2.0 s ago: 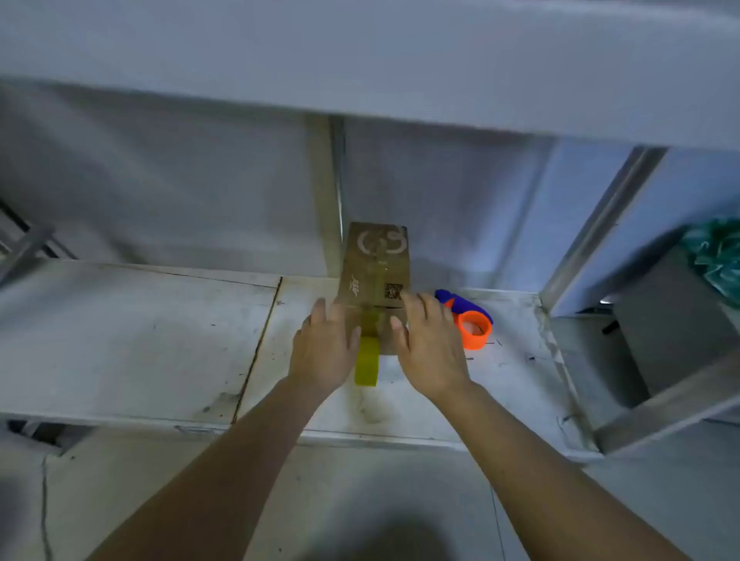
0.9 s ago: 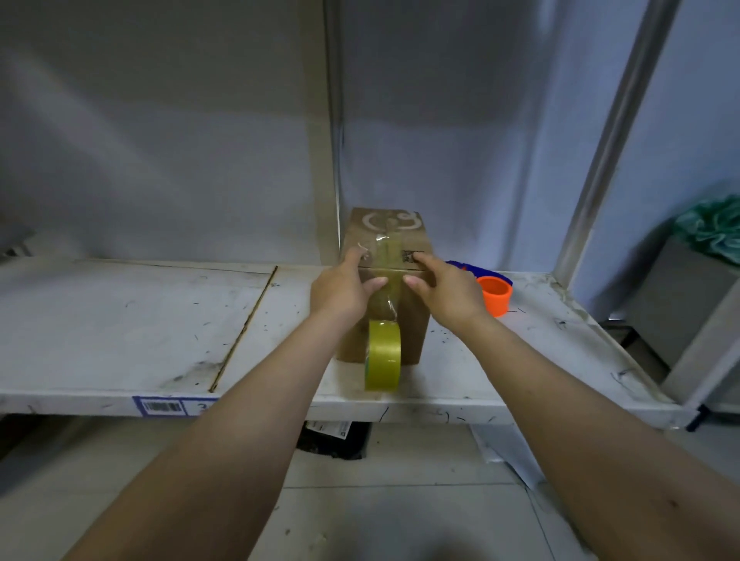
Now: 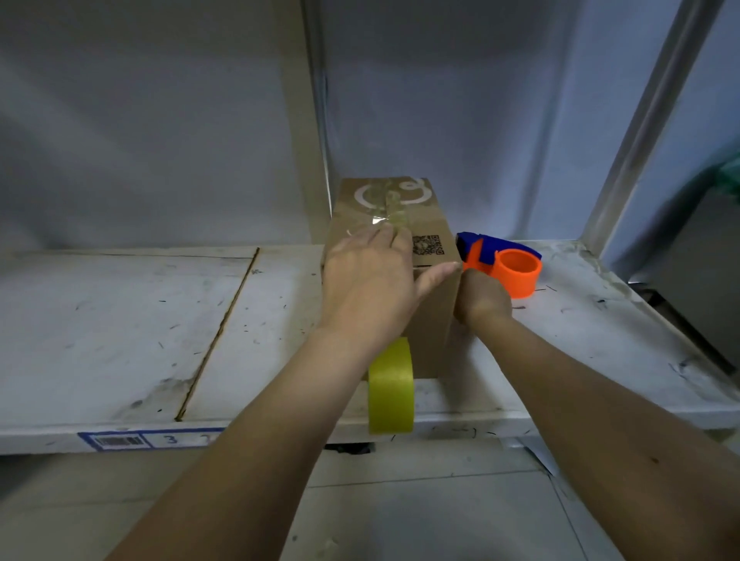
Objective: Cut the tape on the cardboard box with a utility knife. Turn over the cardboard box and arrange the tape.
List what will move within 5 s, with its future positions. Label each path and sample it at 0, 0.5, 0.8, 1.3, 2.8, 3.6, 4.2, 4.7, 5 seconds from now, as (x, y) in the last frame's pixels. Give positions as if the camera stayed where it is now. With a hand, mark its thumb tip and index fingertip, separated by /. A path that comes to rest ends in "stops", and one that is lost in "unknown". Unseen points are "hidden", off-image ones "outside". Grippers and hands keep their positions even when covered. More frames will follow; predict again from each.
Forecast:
brown cardboard box: (395, 272) (394, 271) (397, 274) (401, 289) stops
yellowish packing tape roll: (391, 386) (391, 386) (391, 386) (391, 385) (386, 389) (330, 403) (244, 377) (252, 375) (251, 382)
orange utility knife: hidden (464, 287) (478, 269) (540, 249) (457, 354) (525, 324) (471, 348) (476, 361) (515, 425)
left hand: (452, 260)/(394, 251) (450, 260)/(391, 253) (449, 257)/(396, 237) (354, 313)/(339, 318) (401, 336)/(396, 334) (352, 335)/(332, 347) (293, 364)/(294, 352) (301, 367)/(300, 342) (307, 374)/(308, 312)
right hand: (455, 289)/(454, 290) (456, 303)/(475, 293) (472, 296)/(481, 289) (517, 268)/(513, 252) (474, 340)/(483, 324) (518, 311)/(523, 344) (466, 338)/(485, 353) (488, 328)/(504, 328) (492, 281)/(491, 274)

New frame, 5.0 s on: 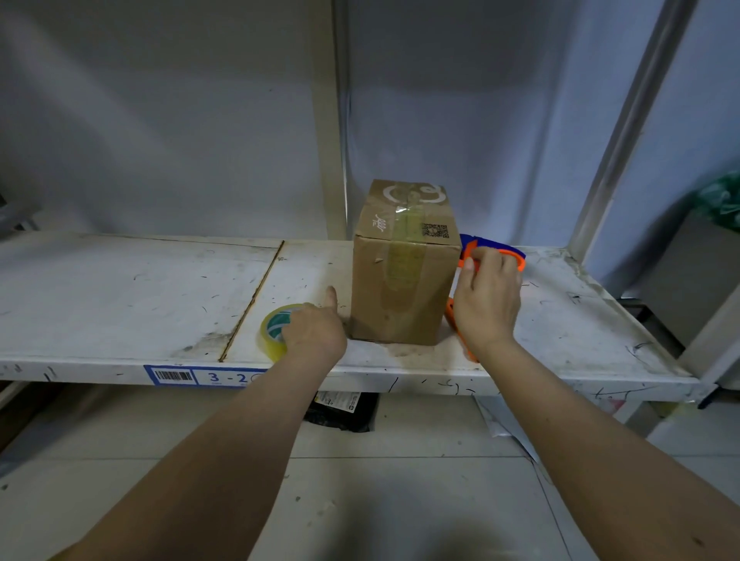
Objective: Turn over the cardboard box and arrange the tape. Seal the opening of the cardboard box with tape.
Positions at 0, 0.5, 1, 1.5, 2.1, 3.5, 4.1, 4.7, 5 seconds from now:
brown cardboard box: (404, 260) (403, 262) (399, 261) (397, 260) (402, 256) (395, 234) stops
yellowish packing tape roll: (282, 331) (286, 327) (286, 327) (286, 327) (286, 327) (271, 331) (341, 318) (398, 304) (400, 312)
left hand: (323, 333)/(327, 286) (401, 245)/(385, 217) (391, 293)/(376, 223) (387, 297)/(375, 222) (400, 269)/(384, 222) (341, 318)/(311, 299) (333, 291)/(313, 279) (392, 292)/(371, 273) (401, 292)/(374, 272)
right hand: (472, 260)/(473, 257) (413, 244)/(426, 228) (397, 301)/(422, 240) (391, 299)/(422, 242) (421, 262)/(431, 229) (416, 279)/(421, 267) (398, 291)/(394, 288) (423, 258)/(418, 265) (417, 262)/(414, 266)

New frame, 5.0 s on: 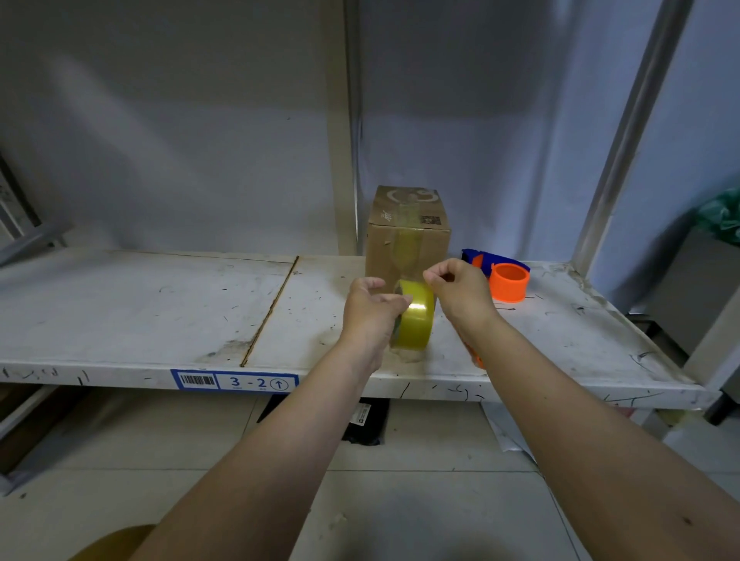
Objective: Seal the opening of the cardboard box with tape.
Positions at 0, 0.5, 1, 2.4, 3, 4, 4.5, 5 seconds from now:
yellowish packing tape roll: (413, 315) (408, 324) (424, 330) (418, 331) (422, 326) (457, 309) (460, 297) (539, 281)
left hand: (413, 299)/(387, 281) (408, 298)/(392, 287) (404, 256)/(389, 233) (417, 264)/(418, 261) (421, 271)/(396, 267) (455, 312)/(445, 289) (453, 295)/(454, 290) (504, 287)/(501, 292)
right hand: (427, 272)/(424, 275) (418, 259)/(415, 265) (430, 254)/(426, 257) (422, 264)/(420, 263) (430, 260)/(429, 264) (470, 251)/(472, 267) (468, 264)/(476, 287) (543, 285)/(543, 289)

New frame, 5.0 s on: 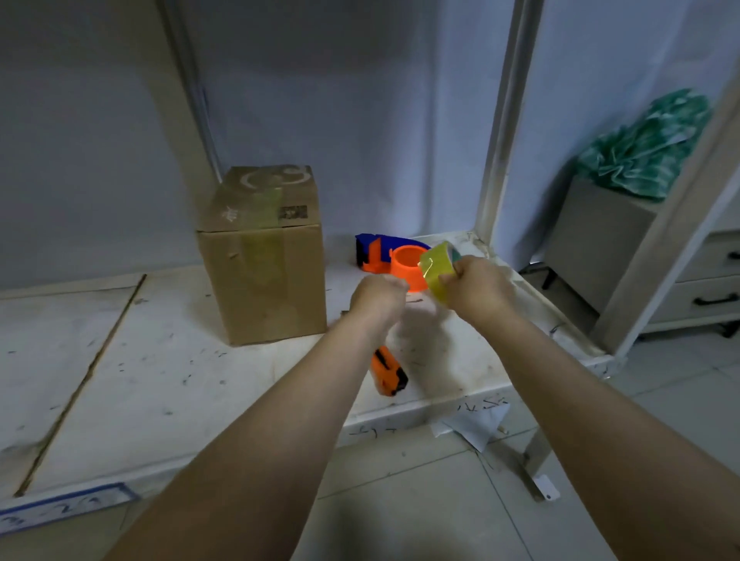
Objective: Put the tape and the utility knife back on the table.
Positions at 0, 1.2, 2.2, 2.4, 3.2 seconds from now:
yellowish packing tape roll: (441, 271) (464, 268) stops
orange utility knife: (383, 364) (383, 364) (370, 325) (371, 324) (379, 315)
left hand: (402, 284)/(402, 289) (372, 294)/(386, 293) (361, 331)/(381, 336) (361, 327)/(383, 333) (346, 321)/(362, 325)
right hand: (446, 275)/(447, 279) (407, 291)/(419, 291) (374, 319)/(360, 346) (378, 322)/(362, 343) (394, 310)/(380, 314)

